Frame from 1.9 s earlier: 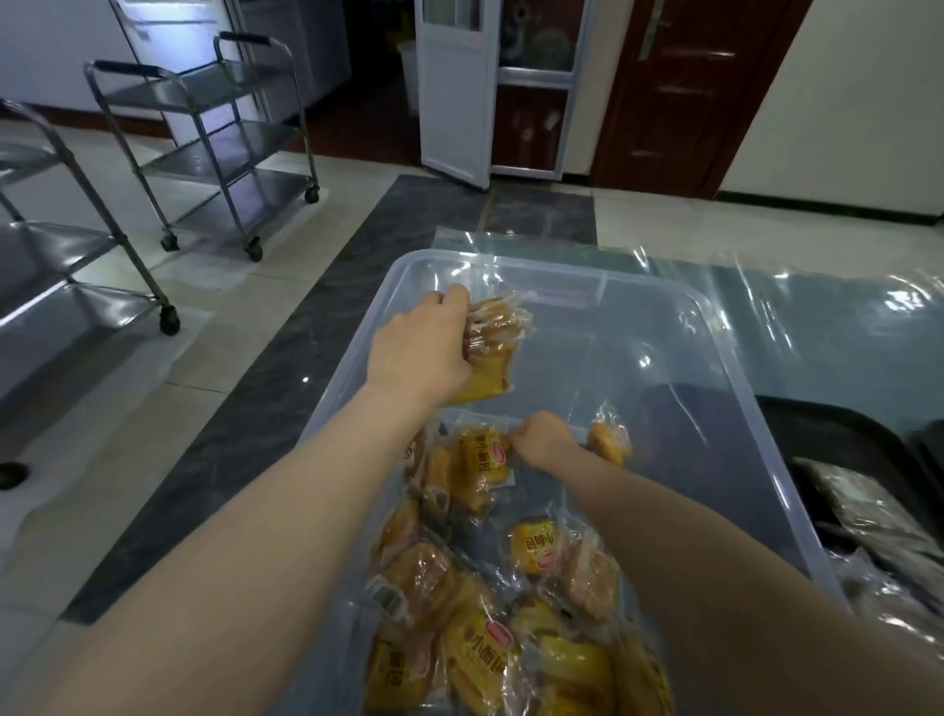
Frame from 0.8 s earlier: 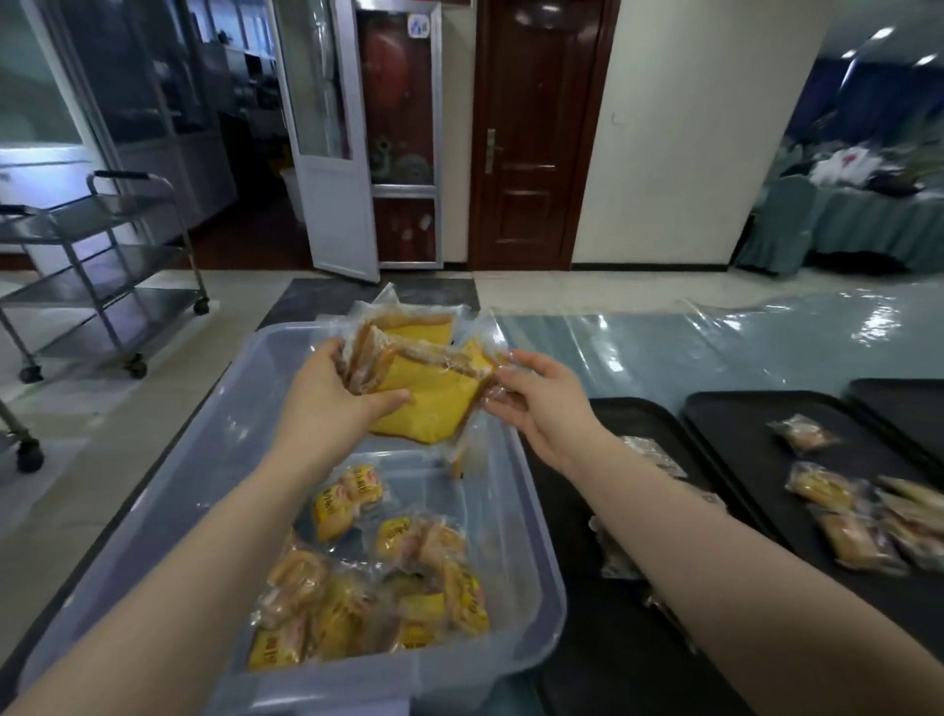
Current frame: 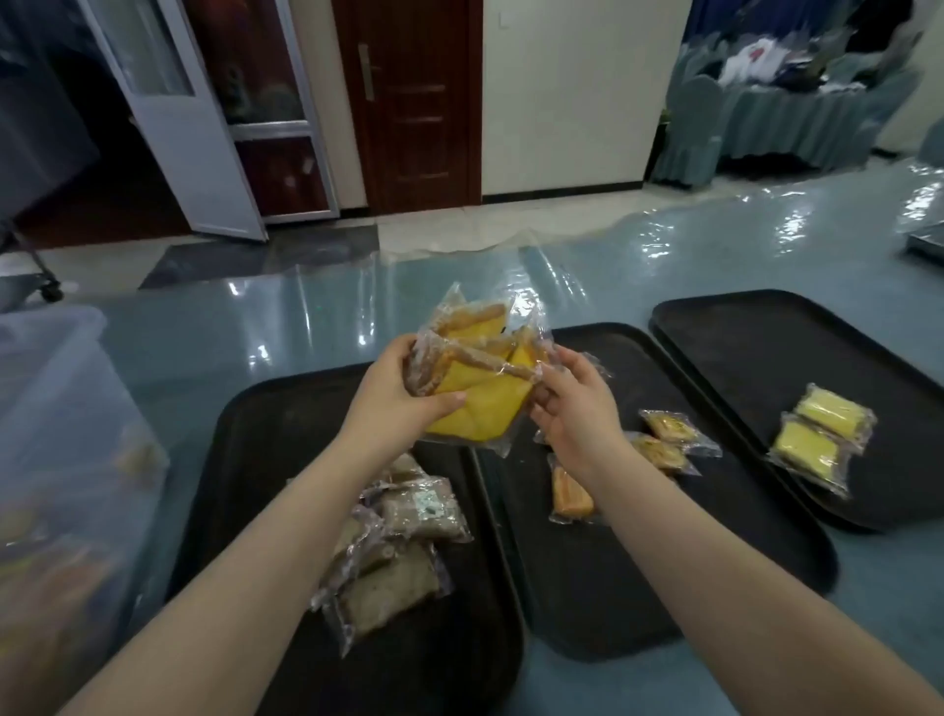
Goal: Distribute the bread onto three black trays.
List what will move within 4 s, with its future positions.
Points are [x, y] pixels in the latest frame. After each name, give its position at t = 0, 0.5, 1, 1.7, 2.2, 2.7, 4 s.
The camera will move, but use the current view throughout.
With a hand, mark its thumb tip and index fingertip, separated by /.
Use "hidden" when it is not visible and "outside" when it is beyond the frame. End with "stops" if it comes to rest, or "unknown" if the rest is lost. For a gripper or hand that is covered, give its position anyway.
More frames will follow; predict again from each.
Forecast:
bunch of wrapped yellow toast slices: [479, 376] [646, 426] [777, 371] [780, 368] [780, 368] [780, 368] hidden
left hand: [469, 393]/[442, 341] [649, 445]/[638, 385] [817, 362]/[805, 327] [829, 385]/[786, 322] [648, 431]/[626, 378] [320, 464]/[298, 406] outside
right hand: [533, 364]/[538, 347] [713, 426]/[721, 398] [838, 369]/[840, 342] [824, 357]/[842, 338] [681, 410]/[672, 381] [376, 438]/[361, 409] outside

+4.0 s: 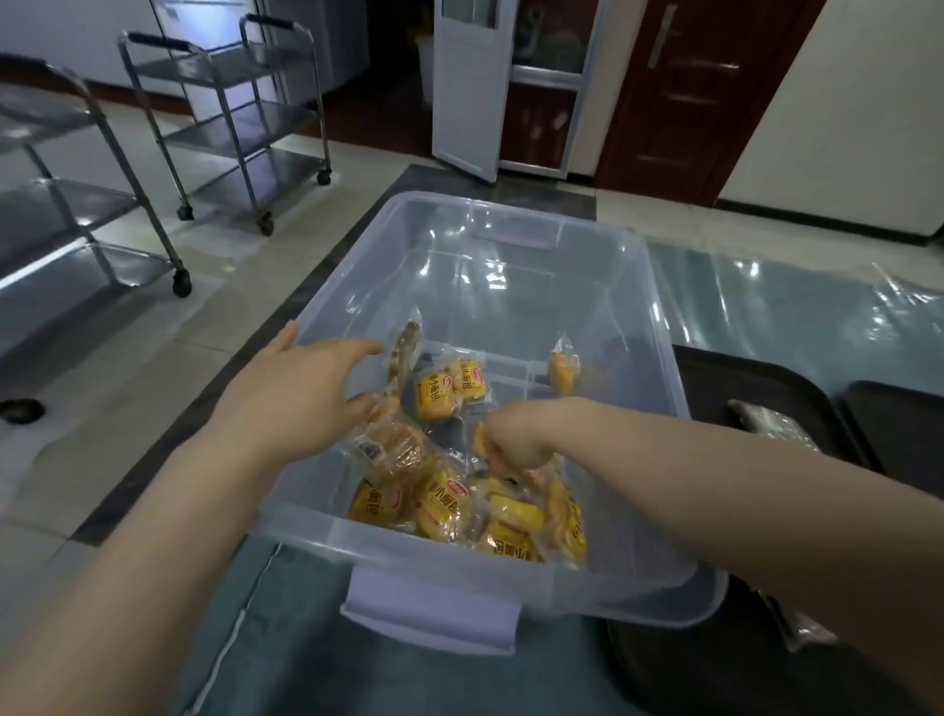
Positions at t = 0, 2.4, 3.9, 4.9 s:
pair of wrapped yellow toast slices: hidden [531, 391] [546, 375] [547, 288]
wrapped yellow toast slice: hidden [420, 507] [472, 380] [458, 281]
wrapped brown toast slice: [403, 359] [403, 359] [453, 351] [437, 218]
left hand: [380, 383]/[385, 328] [419, 471]/[475, 468] [456, 355]/[446, 357] [439, 246]/[424, 248]
right hand: [509, 461]/[501, 464] [552, 359]/[556, 354] [563, 333]/[557, 330] [574, 286]/[582, 268]

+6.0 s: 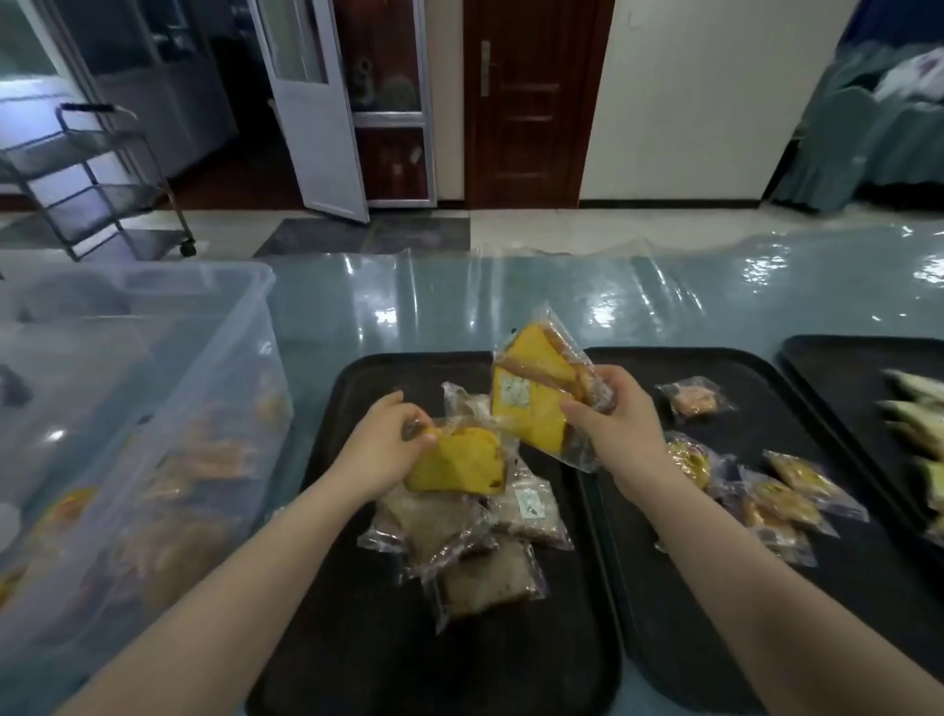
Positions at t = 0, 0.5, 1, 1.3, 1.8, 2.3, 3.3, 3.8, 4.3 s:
pair of wrapped yellow toast slices: [540, 387] [700, 466] outside outside outside stops
wrapped yellow toast slice: [457, 459] [600, 467] [879, 469] outside outside stops
wrapped brown toast slice: [469, 406] [504, 400] stops
left hand: [434, 436]/[437, 430] [574, 443]/[579, 440] [868, 451]/[879, 446] outside outside [912, 483]/[904, 465] outside outside/[16, 393] [12, 516]/[80, 438]
right hand: [561, 398]/[576, 374] [738, 478]/[755, 453] outside outside outside [939, 477]/[908, 470] [136, 361]/[120, 346] [48, 500]/[78, 422] [186, 590]/[87, 533]

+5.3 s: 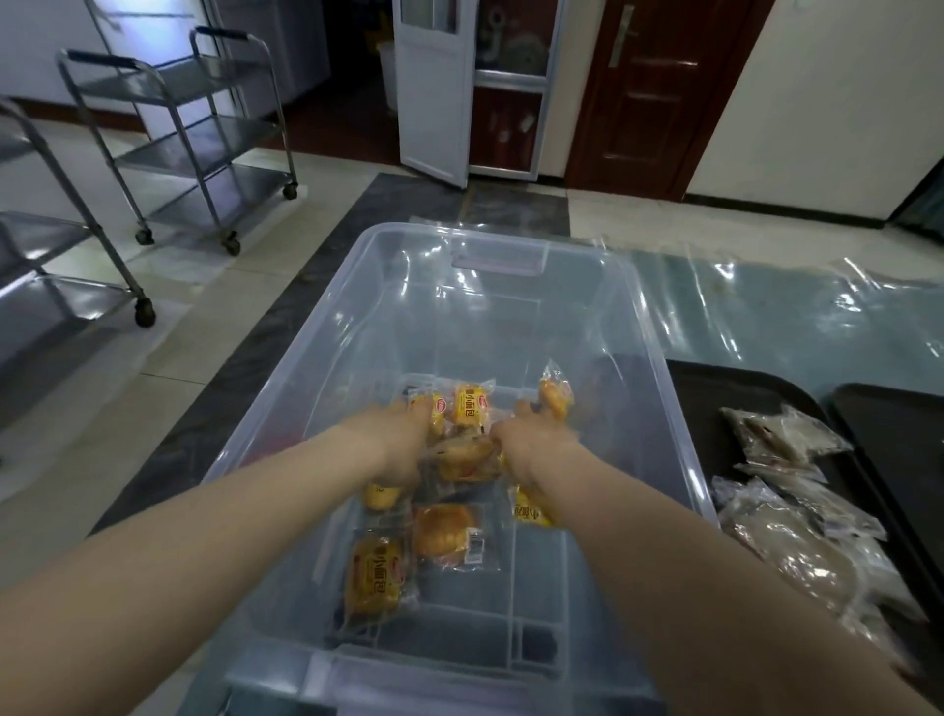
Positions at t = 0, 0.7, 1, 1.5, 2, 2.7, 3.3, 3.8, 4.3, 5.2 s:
bunch of wrapped small buns: [469, 440] [470, 433] [475, 438] [480, 423] [510, 286] outside outside outside stops
left hand: [420, 467]/[433, 397] [432, 499]/[460, 410] [460, 480]/[469, 406] [454, 429]/[476, 390] [472, 298]/[500, 239] outside outside outside outside [890, 324]/[910, 218]
right hand: [521, 463]/[501, 437] [512, 468]/[493, 404] [507, 460]/[504, 415] [510, 425]/[513, 406] [534, 296]/[536, 262] outside outside outside outside outside

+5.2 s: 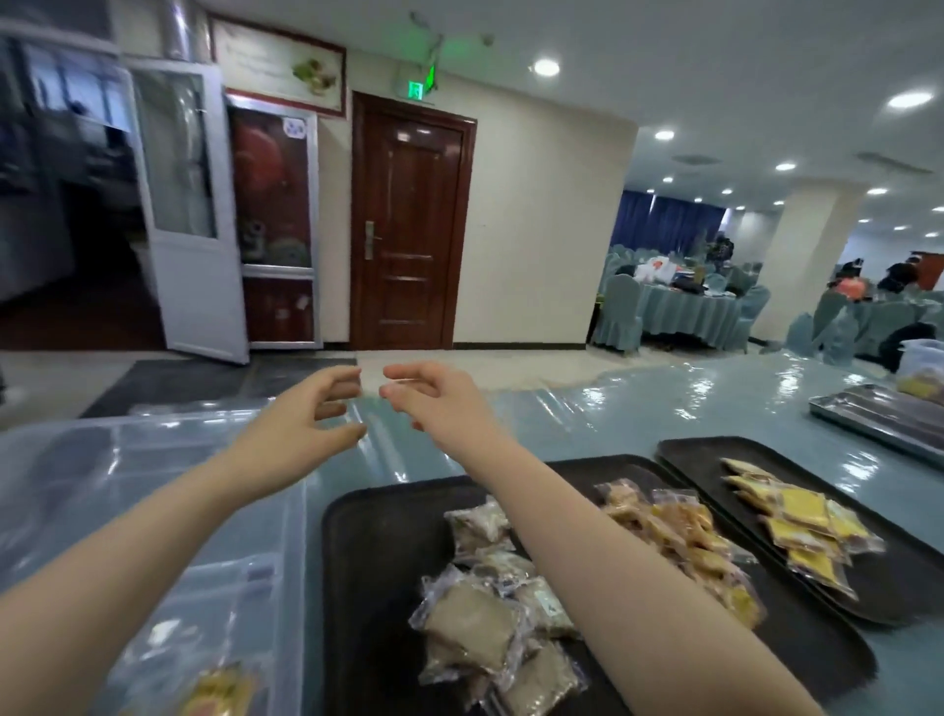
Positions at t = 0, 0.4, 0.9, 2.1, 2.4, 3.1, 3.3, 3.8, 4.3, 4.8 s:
pair of wrapped small buns: outside outside outside outside [39, 715] [68, 516] [150, 519] [521, 591] [613, 601] [685, 611]
pair of wrapped small buns: outside outside outside outside [162, 708] [205, 513] [258, 524] [616, 585] [722, 640] [710, 599]
left hand: [366, 427]/[364, 365] [72, 520]/[91, 442] outside/[29, 530] outside/[117, 707] outside/[78, 715] [55, 534]/[87, 487] [120, 558]/[156, 505] [503, 626]/[562, 590] [612, 610]/[651, 590] [716, 611]/[685, 548]
right hand: [385, 388]/[381, 373] [141, 457]/[147, 435] outside/[134, 617] [180, 704]/[149, 681] [142, 690]/[159, 684] [209, 541]/[183, 449] [243, 563]/[234, 451] [635, 638]/[636, 527] [731, 656]/[737, 588] [727, 628]/[735, 565]

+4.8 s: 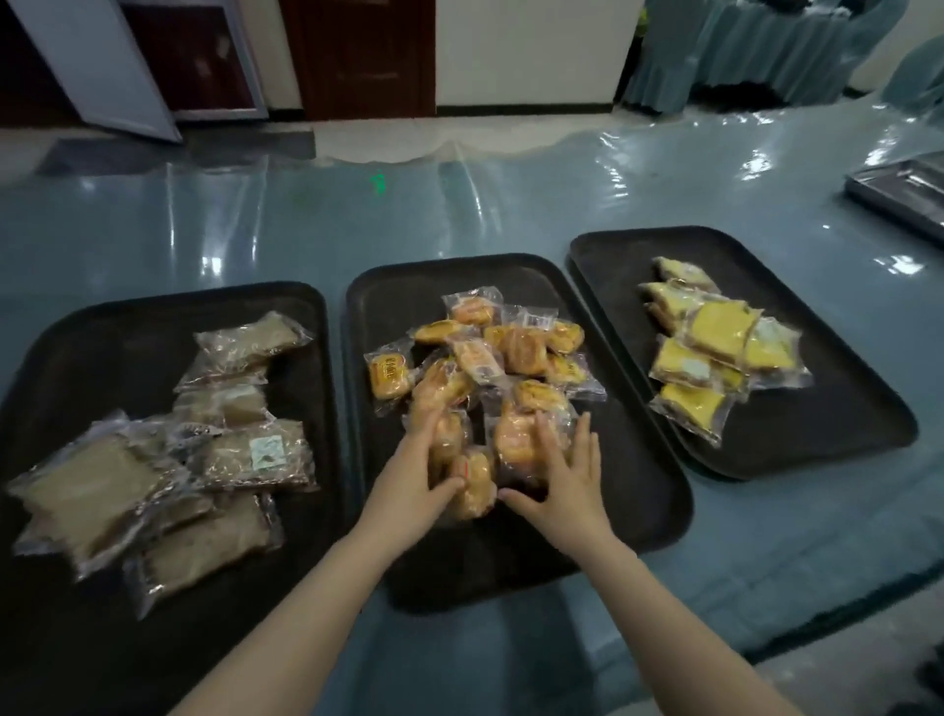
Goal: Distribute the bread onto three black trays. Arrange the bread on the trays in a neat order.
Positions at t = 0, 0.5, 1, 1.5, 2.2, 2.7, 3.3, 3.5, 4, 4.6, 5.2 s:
wrapped brown toast slice: [254, 340] [254, 340] [254, 340] [254, 340] [238, 339] [252, 310] [237, 324] [227, 324] [236, 302] [212, 301] [212, 301]
pair of wrapped small buns: [460, 461] [466, 478] [480, 457] stops
pair of wrapped small buns: [524, 440] [517, 425] [531, 416] stops
wrapped brown toast slice: [89, 487] [89, 487] [89, 487] [72, 460] [86, 376] [96, 335] [87, 343] [98, 350] [122, 324] [96, 319] [96, 319]
wrapped brown toast slice: hidden hidden hidden hidden [98, 405] [98, 405] [98, 405] [98, 405] [98, 405] [99, 401] [78, 400]
wrapped brown toast slice: [218, 372] [218, 372] [218, 372] [218, 372] [218, 372] [218, 372] [218, 372] [218, 372] [218, 372] [221, 362] [259, 338]
left hand: [467, 474]/[449, 395] [459, 447]/[466, 399] [283, 447]/[291, 413] [166, 502]/[104, 429] [129, 382]/[117, 363] [146, 346]/[98, 315] [128, 362]/[124, 322] [158, 381]/[151, 345] [179, 352]/[173, 315] [121, 419]/[119, 381] [80, 431]/[102, 369]
right hand: [500, 484]/[544, 411] [498, 420]/[505, 370] [414, 410]/[405, 384] [236, 425]/[226, 403] [235, 351]/[226, 336] [214, 334]/[228, 298] [219, 336]/[217, 307] [198, 362]/[206, 331] [207, 346]/[216, 310] [193, 398]/[215, 368] [271, 323]/[299, 303]

